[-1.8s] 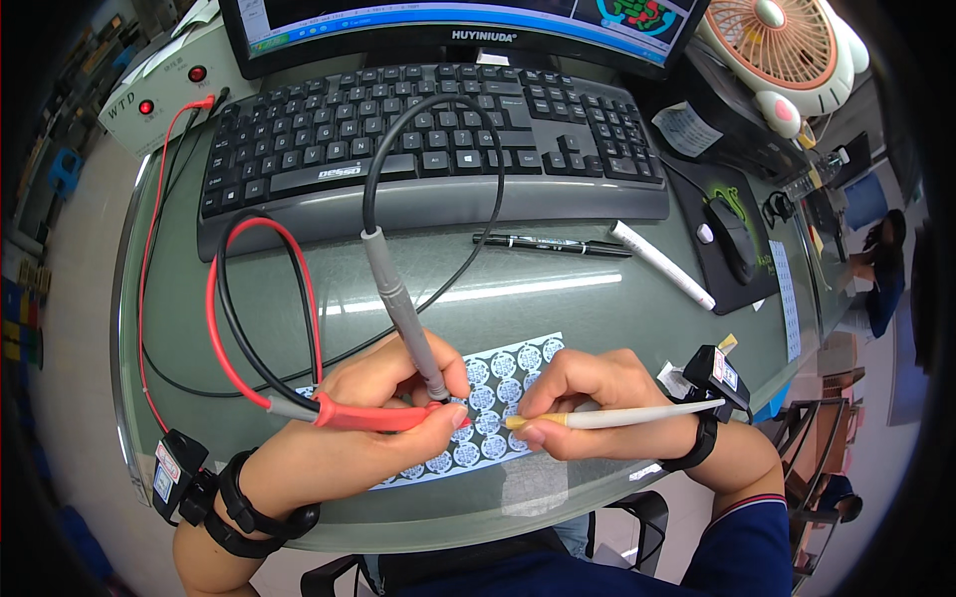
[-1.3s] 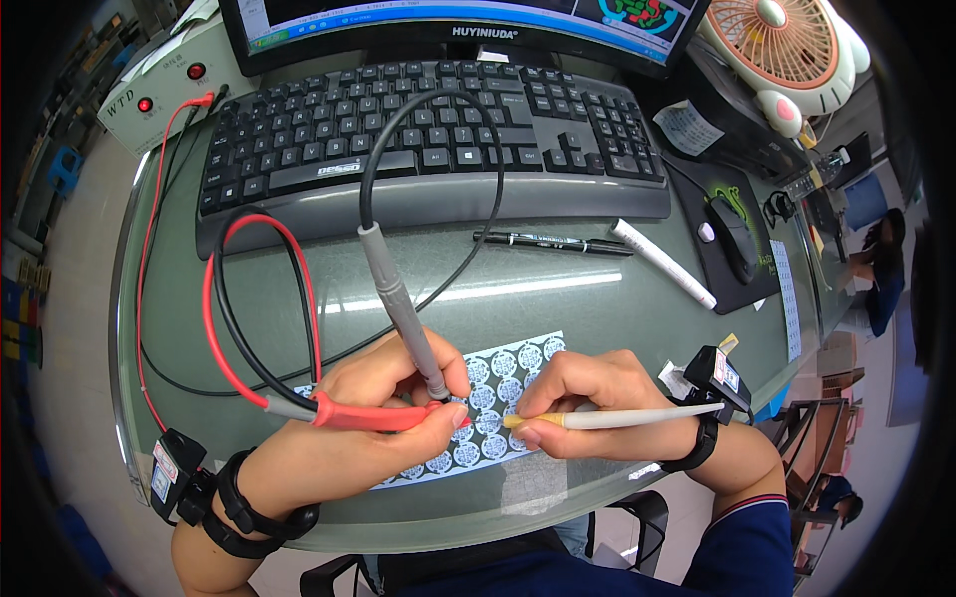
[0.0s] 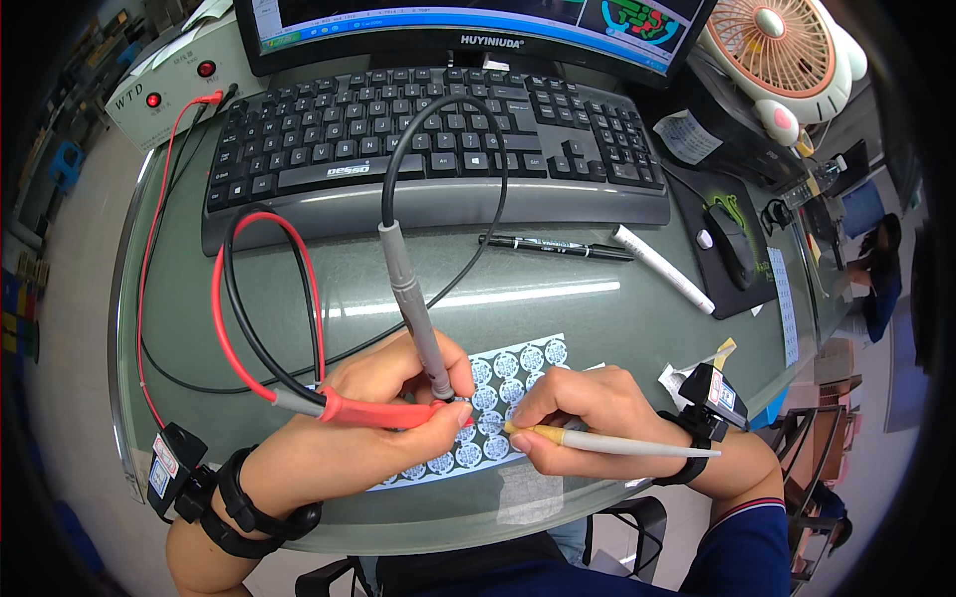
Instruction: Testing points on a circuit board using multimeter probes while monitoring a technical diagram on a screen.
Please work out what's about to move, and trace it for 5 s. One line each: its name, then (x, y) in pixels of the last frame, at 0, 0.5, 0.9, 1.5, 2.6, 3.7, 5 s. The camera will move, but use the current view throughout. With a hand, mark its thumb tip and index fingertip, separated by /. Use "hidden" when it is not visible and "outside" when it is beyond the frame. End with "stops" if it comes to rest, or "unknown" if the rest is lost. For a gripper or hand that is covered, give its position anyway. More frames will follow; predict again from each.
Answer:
white needle tool with yellow tip: (609, 443) (607, 445) (608, 446) (617, 404) (611, 394) (614, 424) (613, 426)

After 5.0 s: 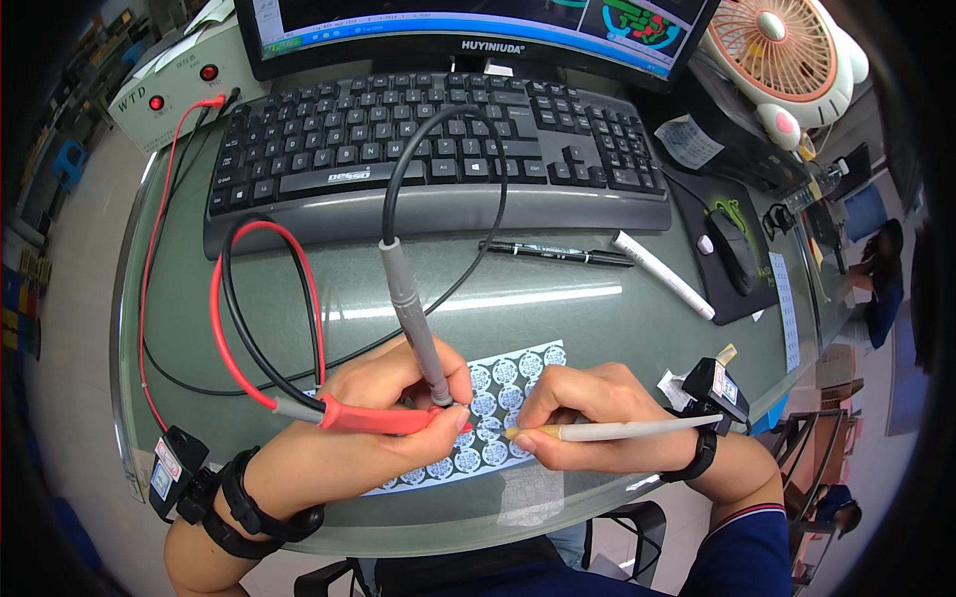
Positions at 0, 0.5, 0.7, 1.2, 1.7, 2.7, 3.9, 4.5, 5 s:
gray test probe: (414, 325) (420, 327) (452, 341) (599, 362) (591, 367) (591, 373) (590, 374) (596, 370) (598, 369)
white needle tool with yellow tip: (611, 431) (576, 408) (519, 418) (624, 391) (618, 394) (618, 398) (616, 400) (622, 397) (624, 397)
left hand: (464, 424)/(457, 395) (460, 420)/(458, 398) (460, 421)/(460, 388) (459, 424)/(437, 384) (460, 420)/(432, 385) stops
right hand: (521, 445)/(543, 431) (483, 390)/(465, 337) (445, 393)/(453, 353) (547, 379)/(572, 367) (540, 390)/(567, 370) (540, 392)/(567, 374) (536, 399)/(561, 382) (543, 391)/(572, 374) (543, 389)/(571, 376)

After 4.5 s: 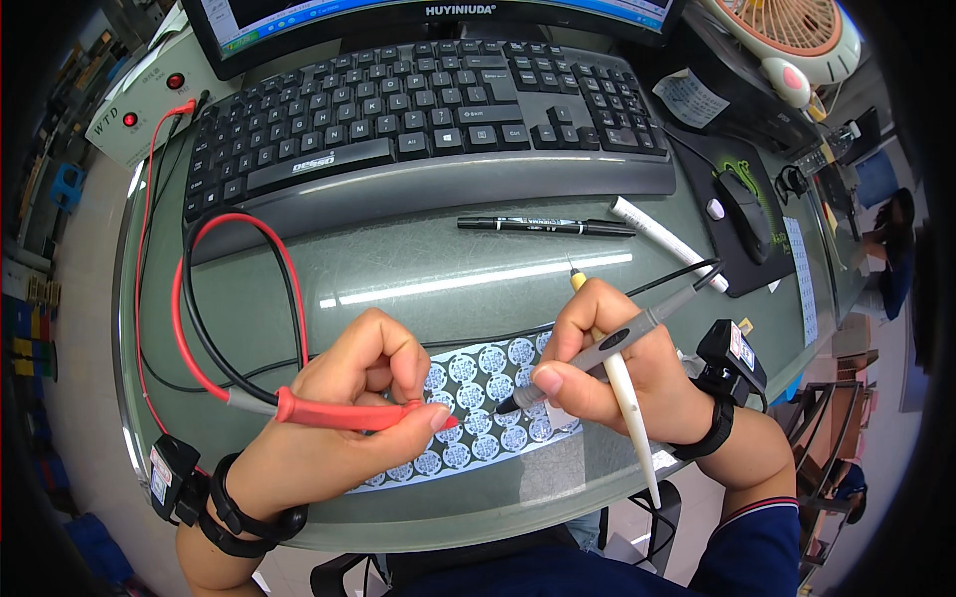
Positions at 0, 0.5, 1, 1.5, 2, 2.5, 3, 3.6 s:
red test probe: (356, 416) (355, 415) (356, 422) (356, 419) (361, 387) (379, 368) (382, 355) (382, 360)
gray test probe: (593, 357) (595, 355) (595, 360) (593, 354) (415, 314) (374, 303) (371, 278) (379, 291)
white needle tool with yellow tip: (623, 387) (625, 387) (624, 390) (622, 384) (525, 404) (696, 177) (570, 105) (593, 247)
left hand: (445, 425)/(404, 380) (445, 417)/(405, 381) (446, 419)/(404, 384) (445, 418)/(404, 385) (441, 397)/(441, 363) (448, 382)/(445, 369) (448, 370)/(446, 356) (451, 376)/(448, 363)
right hand: (533, 382)/(567, 361) (533, 380)/(565, 363) (530, 387)/(565, 366) (531, 379)/(565, 359) (447, 418)/(430, 315) (665, 109)/(637, 109) (559, 72)/(548, 68) (582, 231)/(592, 218)

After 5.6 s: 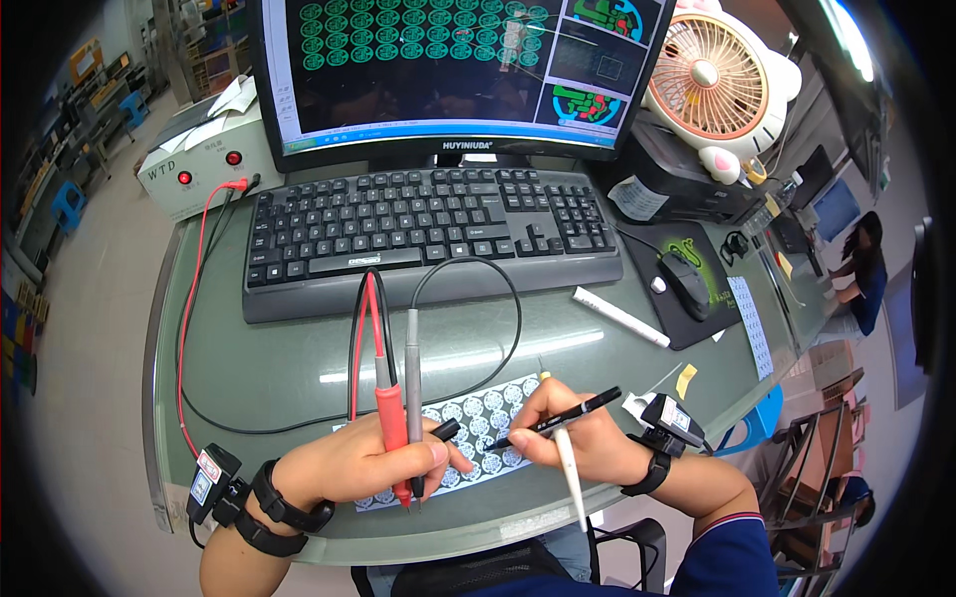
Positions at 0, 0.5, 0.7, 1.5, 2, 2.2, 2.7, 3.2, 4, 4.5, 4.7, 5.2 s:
red test probe: (394, 434) (333, 400) (276, 356) (343, 363) (347, 367) (349, 365) (347, 368) (377, 459) (354, 454) (377, 450) (405, 473) (431, 483)
gray test probe: (414, 403) (335, 357) (266, 310) (374, 343) (379, 347) (381, 346) (380, 346) (432, 475) (382, 435) (397, 428) (426, 451) (454, 457)
white needle tool with yellow tip: (566, 454) (588, 480) (588, 503) (602, 434) (570, 430) (571, 433) (569, 433) (728, 356) (617, 426) (630, 370) (649, 356) (599, 463)
circuit board panel with round patterns: (448, 443) (451, 449) (459, 484) (454, 438) (445, 441) (446, 440) (443, 442) (494, 433) (482, 470) (482, 470) (482, 470) (469, 454)
black marker pen: (559, 418) (566, 456) (571, 500) (582, 390) (559, 391) (556, 395) (554, 397) (702, 310) (544, 373) (584, 322) (562, 315) (562, 315)
black marker cap: (444, 431) (388, 351) hidden hidden hidden hidden hidden hidden (436, 438) (545, 378) (562, 356) (562, 356)
left hand: (445, 447)/(422, 490) (379, 389)/(414, 429) (342, 344)/(362, 344) (398, 409)/(399, 397) (399, 414)/(402, 400) (400, 414)/(403, 400) (398, 414)/(402, 399) (424, 465)/(439, 442) (399, 473)/(397, 530) (429, 454)/(447, 504) (455, 470)/(458, 521) (474, 487)/(456, 526)
right hand: (512, 439)/(526, 426) (546, 497)/(541, 453) (552, 526)/(554, 500) (544, 403)/(542, 401) (518, 412)/(534, 401) (518, 416)/(530, 403) (516, 417)/(532, 404) (720, 295)/(706, 305) (537, 398)/(534, 388) (574, 331)/(571, 333) (610, 330)/(599, 312) (530, 479)/(533, 463)

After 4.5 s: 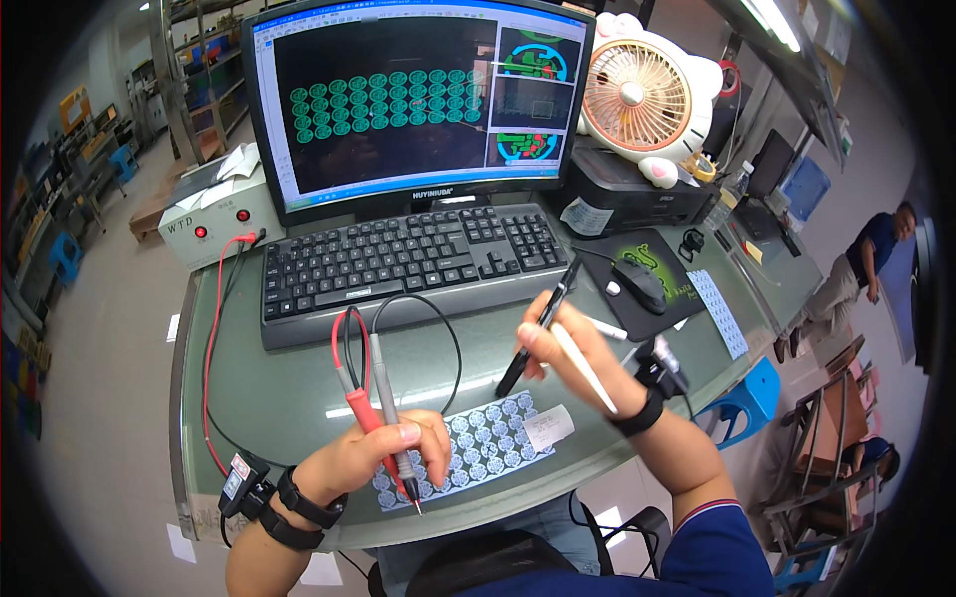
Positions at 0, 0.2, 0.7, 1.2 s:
red test probe: (375, 433) (398, 451) (424, 469) (433, 469)
gray test probe: (390, 413) (414, 432) (441, 446) (449, 447)
white needle tool with yellow tip: (575, 355) (599, 346) (570, 444) (570, 452)
black marker cap: (511, 376) (529, 361) stops
left hand: (415, 429)/(436, 481) (437, 443)/(446, 494) (459, 467)/(450, 509) (462, 469)/(453, 507)
right hand: (521, 328)/(523, 334) (558, 328)/(552, 318) (510, 465)/(512, 451) (507, 465)/(520, 453)

